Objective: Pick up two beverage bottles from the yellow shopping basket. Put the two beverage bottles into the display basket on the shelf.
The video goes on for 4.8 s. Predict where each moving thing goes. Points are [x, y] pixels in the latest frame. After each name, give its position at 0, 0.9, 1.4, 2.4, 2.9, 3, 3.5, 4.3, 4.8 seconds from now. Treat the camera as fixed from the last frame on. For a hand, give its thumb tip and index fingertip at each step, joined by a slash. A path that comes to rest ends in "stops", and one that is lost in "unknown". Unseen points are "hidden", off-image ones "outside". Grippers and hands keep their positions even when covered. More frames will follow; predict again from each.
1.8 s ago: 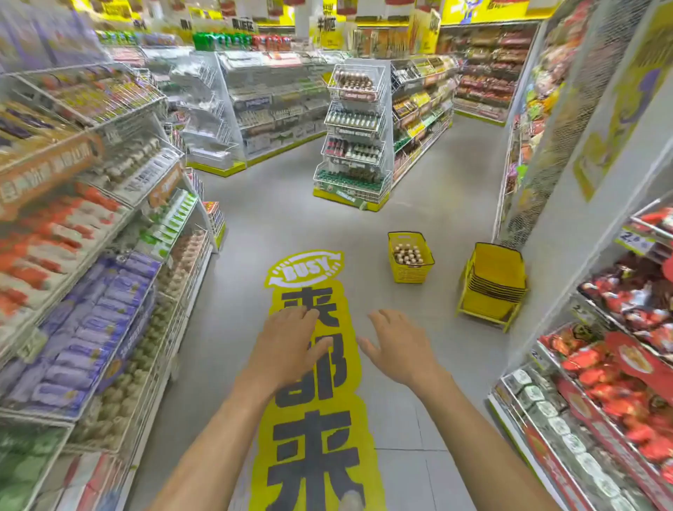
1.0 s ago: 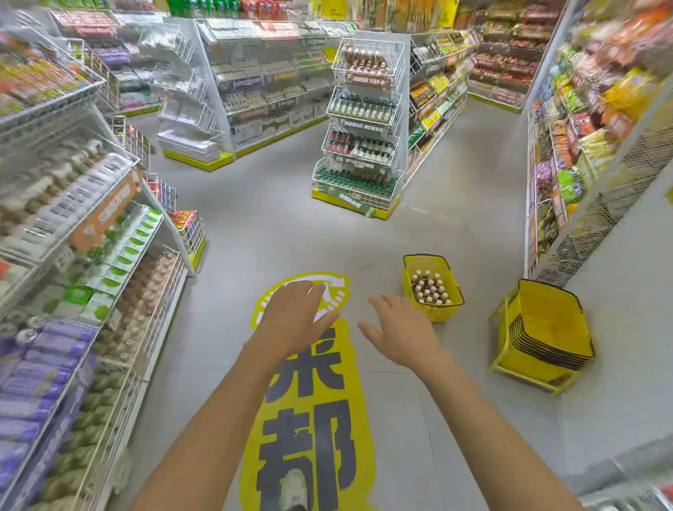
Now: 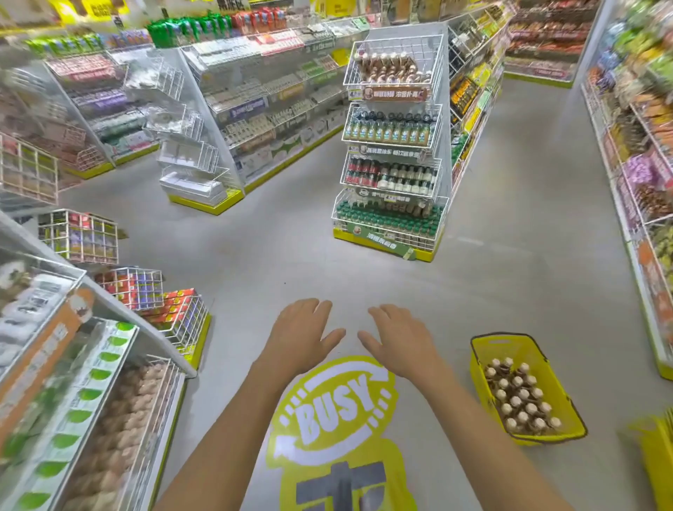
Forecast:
brown Nescafe bottle with white cap: hidden [518, 370] [518, 370] [518, 370] [521, 369] [521, 370] [536, 335] [502, 166] [416, 135]
brown Nescafe bottle with white cap: hidden [525, 382] [525, 382] [525, 382] [527, 380] [528, 382] [544, 347] [529, 168] [431, 136]
left hand: [342, 327]/[328, 301] [535, 230]/[542, 222] [558, 243]/[568, 240] [523, 346]/[526, 345] [520, 370]/[521, 367] [520, 372]/[522, 369] [539, 337]/[542, 335] [509, 161]/[511, 156] [424, 126]/[423, 123]
right hand: [360, 332]/[371, 308] [551, 252]/[575, 254] [571, 266]/[590, 277] [528, 356]/[535, 366] [526, 379]/[534, 382] [527, 381]/[533, 383] [544, 344]/[551, 345] [531, 159]/[536, 148] [432, 127]/[432, 117]

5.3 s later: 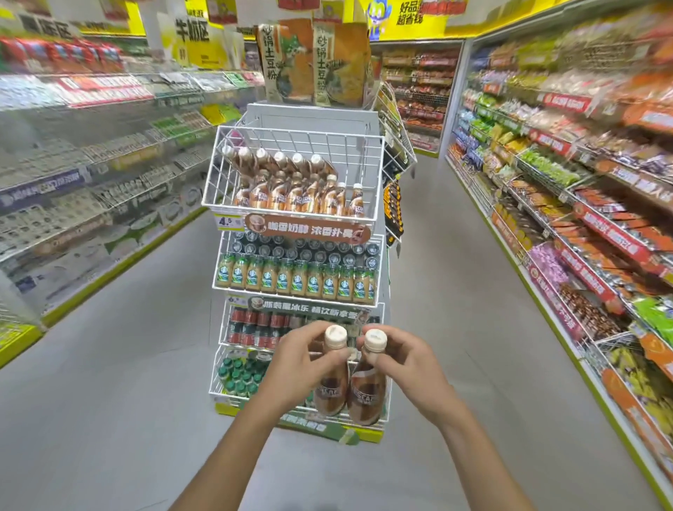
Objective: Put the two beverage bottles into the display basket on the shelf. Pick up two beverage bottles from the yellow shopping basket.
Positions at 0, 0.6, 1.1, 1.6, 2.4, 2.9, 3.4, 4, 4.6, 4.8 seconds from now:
brown Nescafe bottle with white cap: [332, 374] [312, 193] [314, 181] [318, 190] stops
brown Nescafe bottle with white cap: [368, 380] [338, 203] [337, 189] [345, 201] [348, 208] [348, 200] stops
left hand: [349, 350]/[347, 340] [323, 179]/[324, 173] [324, 167]/[324, 162] [327, 181]/[320, 178] [328, 178]/[314, 178] [321, 205]/[314, 193] [474, 346]/[469, 312] unknown
right hand: [366, 353]/[363, 329] [338, 185]/[335, 171] [333, 165]/[334, 161] [339, 182]/[344, 181] [342, 189]/[351, 186] [335, 208]/[345, 201] [488, 354]/[513, 334] unknown

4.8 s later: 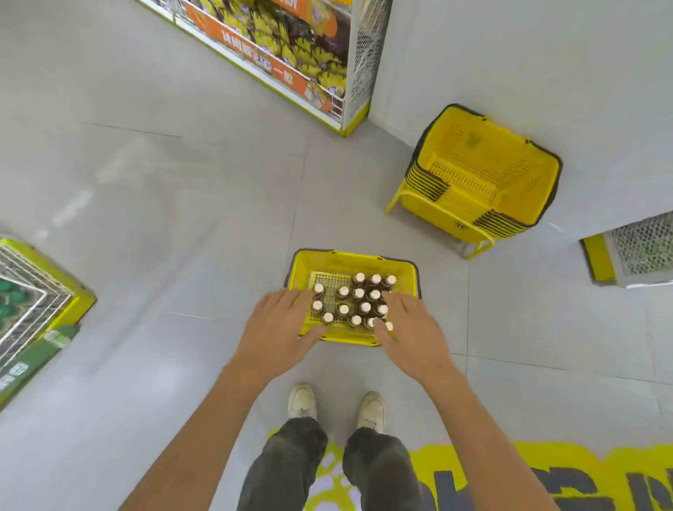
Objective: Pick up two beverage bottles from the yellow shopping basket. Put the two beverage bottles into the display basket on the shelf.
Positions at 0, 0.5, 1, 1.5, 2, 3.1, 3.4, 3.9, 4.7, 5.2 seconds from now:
brown Nescafe bottle with white cap: [319, 291] [319, 291] [322, 281] [323, 277] [148, 250] hidden hidden hidden hidden hidden
brown Nescafe bottle with white cap: [359, 280] [359, 280] [356, 276] [353, 278] [264, 189] hidden hidden hidden hidden hidden
left hand: [323, 326]/[311, 293] [328, 289]/[322, 273] [326, 284]/[323, 280] [327, 277]/[324, 273] [150, 239]/[143, 205] unknown
right hand: [378, 319]/[386, 294] [358, 280]/[362, 271] [356, 274]/[361, 273] [350, 274]/[356, 274] [308, 158]/[297, 79] unknown

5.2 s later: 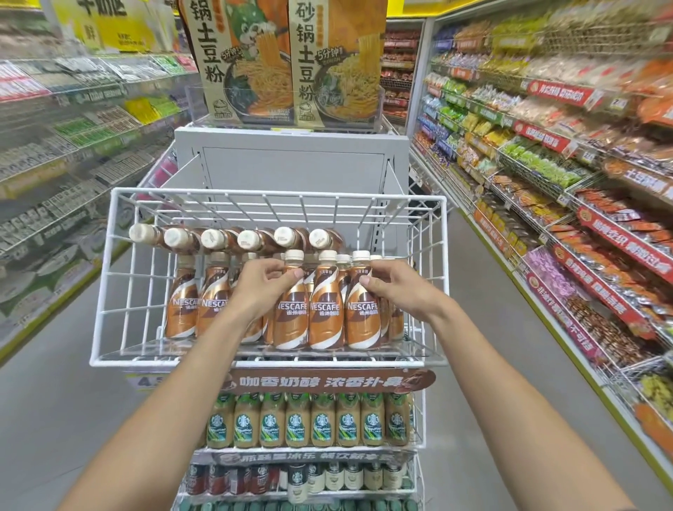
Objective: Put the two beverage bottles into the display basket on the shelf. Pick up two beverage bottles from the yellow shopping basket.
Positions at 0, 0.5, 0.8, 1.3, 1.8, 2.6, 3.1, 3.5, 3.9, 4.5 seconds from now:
left hand: [302, 271]/[290, 266] [278, 273]/[261, 267] [276, 304]/[263, 295] [348, 485]/[329, 411] outside unknown
right hand: [362, 280]/[356, 280] [367, 281]/[365, 271] [371, 282]/[371, 270] [402, 429]/[414, 364] outside unknown

